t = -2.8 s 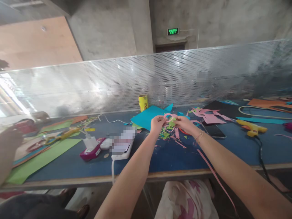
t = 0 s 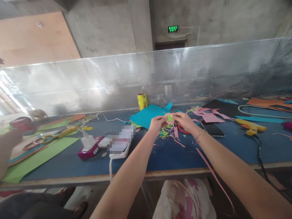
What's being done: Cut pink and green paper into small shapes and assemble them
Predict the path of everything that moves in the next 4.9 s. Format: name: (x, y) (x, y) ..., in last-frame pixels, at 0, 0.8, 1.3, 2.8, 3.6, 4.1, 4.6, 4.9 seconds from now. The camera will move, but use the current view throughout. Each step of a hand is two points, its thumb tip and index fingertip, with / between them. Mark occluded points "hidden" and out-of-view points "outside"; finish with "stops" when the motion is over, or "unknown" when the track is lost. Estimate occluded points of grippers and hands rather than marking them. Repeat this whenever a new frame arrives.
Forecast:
left hand: (169, 116)/(167, 119) (171, 119)/(169, 120) (171, 119)/(169, 120) (171, 121)/(168, 122) (170, 121)/(168, 120) (169, 121)/(168, 118) (171, 121)/(170, 121) (172, 122)/(167, 118)

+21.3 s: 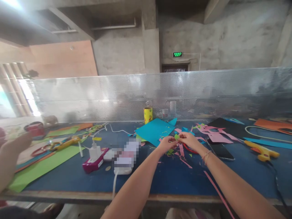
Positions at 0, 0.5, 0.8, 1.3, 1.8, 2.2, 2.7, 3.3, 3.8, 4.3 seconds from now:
left hand: (179, 140)/(178, 140) (176, 140)/(173, 137) (176, 139)/(173, 139) (176, 138)/(172, 139) (175, 136)/(174, 139) (175, 136)/(175, 139) (176, 136)/(175, 140) (175, 135)/(175, 138) (176, 138)/(174, 136) (175, 136)/(173, 136)

